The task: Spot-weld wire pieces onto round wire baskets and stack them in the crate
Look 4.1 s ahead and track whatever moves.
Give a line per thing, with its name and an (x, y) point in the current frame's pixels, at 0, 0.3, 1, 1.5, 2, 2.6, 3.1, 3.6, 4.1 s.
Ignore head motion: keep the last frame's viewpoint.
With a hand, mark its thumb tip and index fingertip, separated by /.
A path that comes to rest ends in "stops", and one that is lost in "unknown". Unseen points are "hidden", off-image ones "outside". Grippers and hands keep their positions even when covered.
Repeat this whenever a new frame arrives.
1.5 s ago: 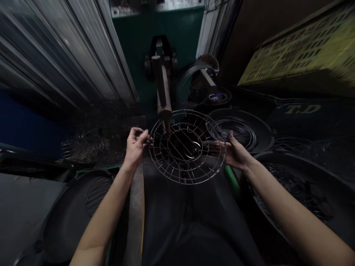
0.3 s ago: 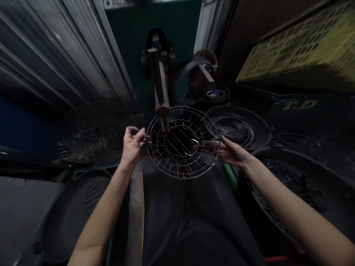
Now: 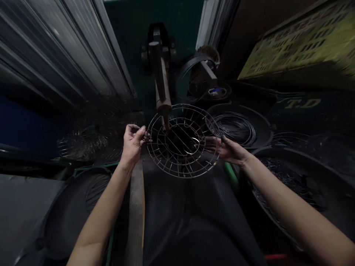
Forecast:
round wire basket: (184, 140) (185, 146) (181, 150) (183, 144) (179, 148) (167, 119) (158, 117) (154, 122) (147, 120)
left hand: (146, 127)/(137, 128) (145, 127)/(137, 128) (142, 113)/(136, 115) (146, 104)/(139, 107) (145, 113)/(137, 112) (128, 90)/(122, 97) (117, 89)/(113, 96) (111, 106)/(106, 112) (99, 110)/(96, 116)
right hand: (221, 135)/(207, 140) (218, 145)/(204, 146) (220, 152)/(204, 159) (218, 144)/(202, 155) (212, 154)/(199, 155) (198, 119)/(187, 126) (191, 113)/(181, 121) unknown

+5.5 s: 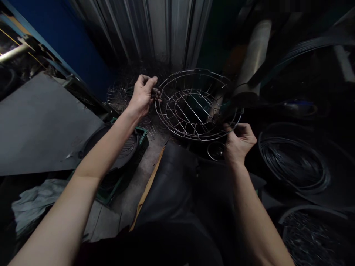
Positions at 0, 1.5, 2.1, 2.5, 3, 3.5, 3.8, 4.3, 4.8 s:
round wire basket: (198, 105) (227, 130) (234, 165) (187, 210) (171, 198) (183, 196) (187, 197) (189, 201) (190, 202)
left hand: (156, 76)/(152, 79) (232, 51)/(189, 43) (209, 116)/(193, 96) (199, 205)/(186, 163) (160, 212)/(170, 190) (185, 214)/(190, 206) (189, 224)/(193, 218) (193, 241)/(196, 238) (200, 237)/(200, 232)
right hand: (226, 123)/(230, 128) (323, 211)/(305, 188) (246, 116)/(243, 138) (212, 172)/(220, 179) (188, 180)/(192, 185) (193, 201)/(190, 205) (199, 212)/(195, 212) (197, 230)/(197, 230) (202, 220)/(204, 223)

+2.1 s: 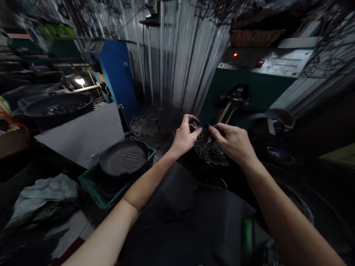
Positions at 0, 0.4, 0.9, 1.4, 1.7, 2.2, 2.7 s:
round wire basket: (210, 146) (191, 164) (180, 175) (186, 183) (187, 190) (188, 196) (189, 197)
left hand: (202, 129)/(197, 122) (196, 147)/(193, 142) (176, 172)/(181, 166) (186, 193)/(189, 192) (187, 207)/(190, 208) (188, 225)/(191, 226) (194, 220)/(194, 222)
right hand: (210, 127)/(212, 137) (202, 147)/(206, 158) (191, 167)/(192, 176) (192, 183)/(189, 191) (195, 197)/(192, 199) (192, 211)/(192, 217) (197, 206)/(198, 212)

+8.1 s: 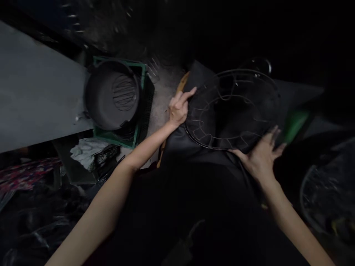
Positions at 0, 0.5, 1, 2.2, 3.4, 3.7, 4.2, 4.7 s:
round wire basket: (232, 111) (224, 123) (224, 123) (228, 122) (221, 121) (222, 121) (224, 124) (226, 119)
large wire ring: (232, 110) (224, 123) (224, 123) (228, 120) (221, 119) (221, 120) (224, 122) (226, 118)
round wire grate: (124, 93) (123, 96) (145, 57) (233, 118) (226, 119) (226, 118) (229, 121) (230, 116)
left hand: (191, 100)/(197, 94) (131, 95)/(126, 94) (135, 90)/(140, 87) (208, 92)/(215, 82) (209, 90)/(210, 81) (206, 91)/(209, 80) (205, 96)/(211, 83) (202, 100)/(207, 89)

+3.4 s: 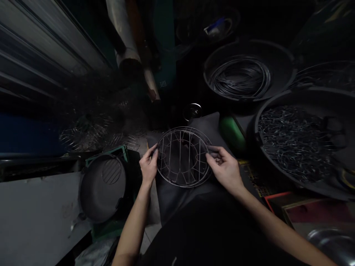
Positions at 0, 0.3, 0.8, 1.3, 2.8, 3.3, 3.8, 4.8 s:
round wire basket: (184, 158) (184, 158) (187, 159) (188, 153) (189, 141) (188, 143) (185, 144) (171, 113)
small bent wire piece: hidden hidden hidden hidden hidden (209, 149) (182, 140) (161, 113)
left hand: (157, 151)/(157, 145) (157, 151)/(156, 144) (159, 154)/(158, 145) (159, 156)/(160, 147) (180, 159)/(170, 136) (171, 154)/(172, 135) (169, 156)/(173, 139) (153, 126)/(154, 113)
right hand: (206, 155)/(205, 148) (206, 153)/(204, 144) (206, 148)/(200, 139) (206, 154)/(209, 143) unknown

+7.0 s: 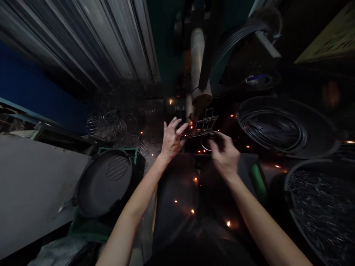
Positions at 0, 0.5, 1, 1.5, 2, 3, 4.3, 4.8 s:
round wire basket: (197, 129) (187, 134) (198, 144) (194, 142) (193, 136) (193, 129) (196, 127) (193, 129)
small bent wire piece: hidden hidden hidden (202, 139) (195, 137) (194, 129) hidden hidden
left hand: (184, 138)/(184, 125) (172, 145)/(165, 132) (183, 152)/(187, 134) (183, 149)/(189, 133) (183, 145)/(184, 129) (184, 139)/(185, 124) (183, 135)/(184, 122) (177, 137)/(167, 122)

